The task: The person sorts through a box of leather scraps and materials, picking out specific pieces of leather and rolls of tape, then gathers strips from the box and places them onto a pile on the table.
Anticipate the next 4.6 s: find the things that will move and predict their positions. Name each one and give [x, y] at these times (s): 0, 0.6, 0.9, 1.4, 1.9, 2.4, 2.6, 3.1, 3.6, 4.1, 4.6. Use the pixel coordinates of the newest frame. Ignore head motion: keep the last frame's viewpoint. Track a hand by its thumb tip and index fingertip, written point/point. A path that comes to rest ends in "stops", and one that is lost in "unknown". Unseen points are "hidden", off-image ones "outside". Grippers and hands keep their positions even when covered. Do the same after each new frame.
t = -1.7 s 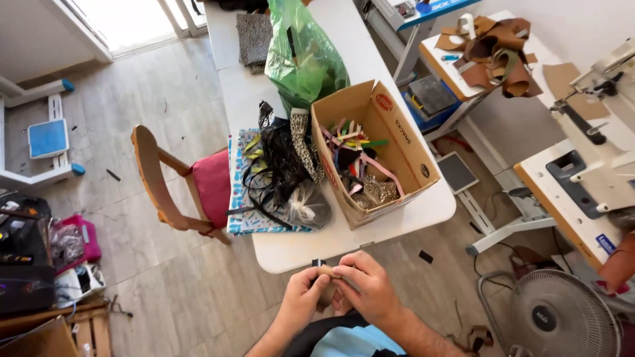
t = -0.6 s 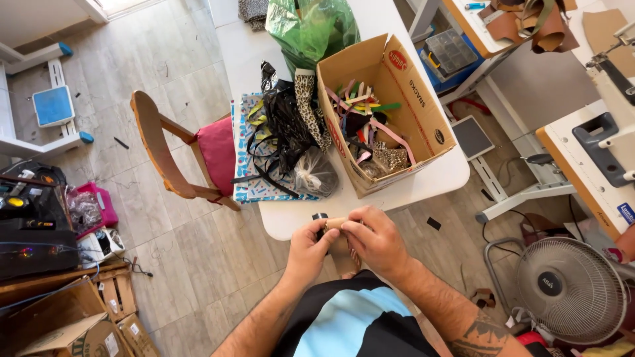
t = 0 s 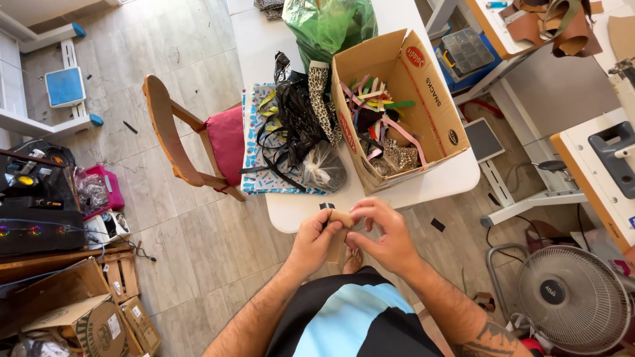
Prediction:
small brown tape roll: [340, 218] [342, 251] [334, 252] [289, 241] [296, 184] [301, 168] [300, 164] [285, 169] [291, 150] hidden hidden
large brown tape roll: hidden hidden hidden hidden hidden hidden hidden [407, 87] [399, 114] [423, 91] [399, 63]
short black zipper piece: [326, 207] [327, 226] [328, 236] [288, 228] [285, 170] [287, 156] [287, 153] [274, 152] [305, 131] hidden hidden
long pink strip: [405, 135] [405, 135] [405, 135] [405, 135] hidden hidden hidden [405, 131] [369, 141] [404, 157] [395, 147]
left hand: [342, 222]/[345, 226] [357, 248]/[355, 257] [339, 251]/[341, 267] [297, 248]/[308, 239] [295, 186]/[303, 177] [301, 169]/[305, 160] [301, 166]/[306, 157] [284, 170]/[293, 162] [314, 147]/[308, 153] [404, 111]/[390, 96] [403, 82]/[371, 76]
right hand: [350, 229]/[353, 216] [344, 252]/[340, 232] [335, 270]/[331, 240] [291, 239]/[299, 234] [383, 139]/[378, 138] [392, 132]/[389, 124] [390, 123]/[385, 110] [405, 85]/[407, 78] [420, 110]/[395, 111] [404, 99]/[436, 75] [404, 123]/[417, 107]

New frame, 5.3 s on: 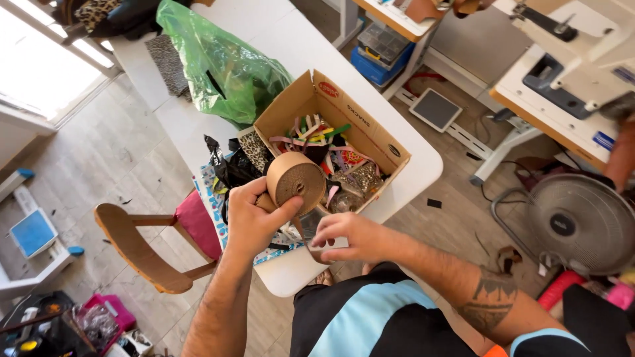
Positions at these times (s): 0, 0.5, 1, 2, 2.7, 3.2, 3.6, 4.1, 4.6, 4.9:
small brown tape roll: [266, 202] [303, 267] [359, 271] [470, 335] outside outside outside outside outside outside
large brown tape roll: [296, 182] [340, 274] [395, 285] outside outside outside outside outside hidden hidden
short black zipper piece: hidden [329, 239] [401, 249] [510, 323] outside outside outside outside outside outside
left hand: [308, 193]/[273, 212] [330, 293]/[308, 267] [385, 309]/[363, 279] outside/[466, 337] outside outside outside outside outside outside
right hand: [322, 253]/[315, 245] [337, 293]/[331, 276] [387, 328]/[378, 284] outside outside outside outside outside unknown

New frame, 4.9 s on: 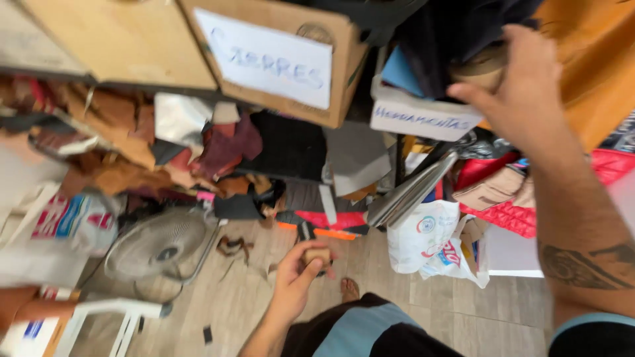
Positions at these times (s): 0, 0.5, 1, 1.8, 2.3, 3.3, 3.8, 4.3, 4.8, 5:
large brown tape roll: [480, 69] [475, 85] [475, 85] [475, 85] hidden hidden hidden hidden hidden hidden
short black zipper piece: [307, 234] [306, 222] [320, 237] [274, 261] [249, 266] outside outside outside hidden hidden
left hand: [318, 261]/[323, 250] [319, 251]/[315, 218] [329, 267]/[297, 212] [279, 270]/[264, 234] [254, 283]/[217, 238] outside outside outside outside outside
right hand: [454, 92]/[498, 32] [456, 133]/[500, 98] [330, 267]/[335, 258] [524, 54]/[528, 49] [416, 238]/[405, 213] outside outside outside outside outside

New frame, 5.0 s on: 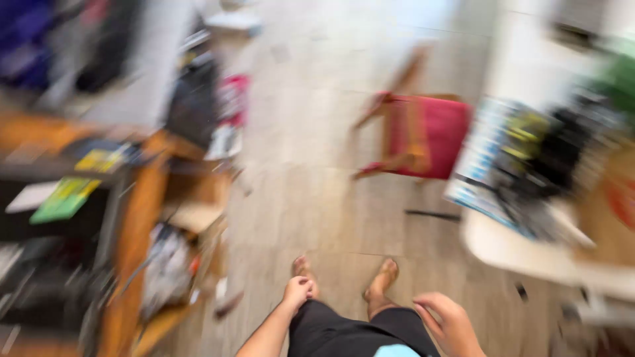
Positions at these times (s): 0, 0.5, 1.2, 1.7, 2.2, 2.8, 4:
left hand: [313, 278]/[312, 276] [472, 241]/[470, 235] outside outside outside outside outside
right hand: [420, 306]/[417, 303] [575, 306]/[569, 305] outside outside outside outside outside

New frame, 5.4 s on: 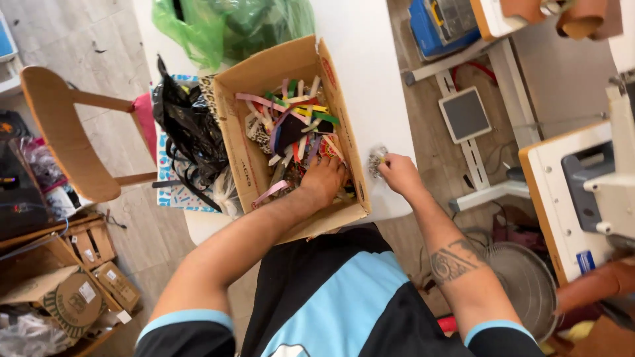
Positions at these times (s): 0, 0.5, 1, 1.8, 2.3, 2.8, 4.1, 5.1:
clear bag of metal studs: [376, 163] hidden hidden hidden hidden [367, 147] hidden hidden
clear bag of silver rivets: hidden [300, 169] [407, 85] hidden hidden hidden hidden hidden
dark navy leather scrap: [290, 132] [290, 132] [290, 132] [293, 164] [396, 194] [454, 207] [372, 201] [403, 198]
leopard print scrap: [256, 129] [256, 129] [256, 129] [256, 129] [256, 129] [256, 129] [256, 129] [294, 154]
left hand: [336, 190]/[339, 168] [301, 169]/[293, 141] [349, 210]/[347, 188] [300, 179]/[298, 178] [330, 165]/[332, 161] [319, 129]/[326, 115] [339, 185]/[335, 183] [281, 144]/[284, 145]
right hand: [383, 168]/[386, 174] [345, 166]/[355, 160] [408, 93]/[415, 94] [368, 156]/[364, 132] [368, 193]/[384, 206] [433, 205]/[433, 204] [362, 204]/[363, 200] [384, 200]/[396, 200]

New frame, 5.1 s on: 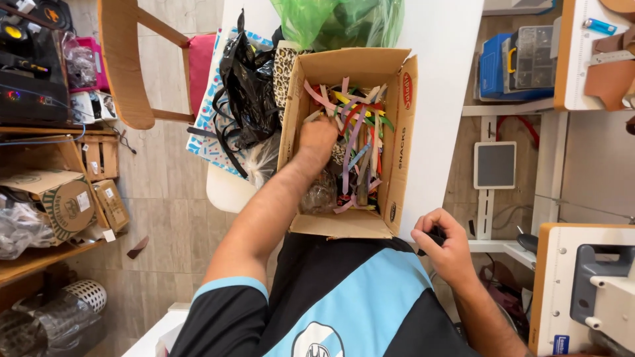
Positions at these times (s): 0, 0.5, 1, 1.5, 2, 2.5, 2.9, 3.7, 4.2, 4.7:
dark navy leather scrap: [435, 237] [432, 229] [420, 227] [379, 161] [345, 107] [360, 118] [375, 129] [425, 248] [464, 258] [453, 244]
leopard print scrap: [335, 151] [310, 148] [192, 144] [239, 169] stops
dark brown leather strip: hidden hidden hidden hidden hidden hidden [327, 120] [380, 239] [398, 244] [397, 237]
left hand: [328, 137]/[330, 139] [270, 148]/[286, 130] [176, 172]/[160, 160] [261, 218]/[252, 197] [239, 227]/[233, 211] [215, 235]/[211, 221] [224, 189]/[219, 173] [338, 130]/[338, 127] [347, 124]/[345, 118] [352, 153]/[352, 145]
right hand: [416, 232]/[428, 237] [411, 218]/[416, 226] [399, 218]/[401, 227] [332, 161]/[330, 159] [336, 124]/[331, 118] [310, 146]/[309, 133] [355, 135]/[364, 137] [405, 250]/[416, 249] [443, 255]/[455, 257] [435, 241]/[446, 243]

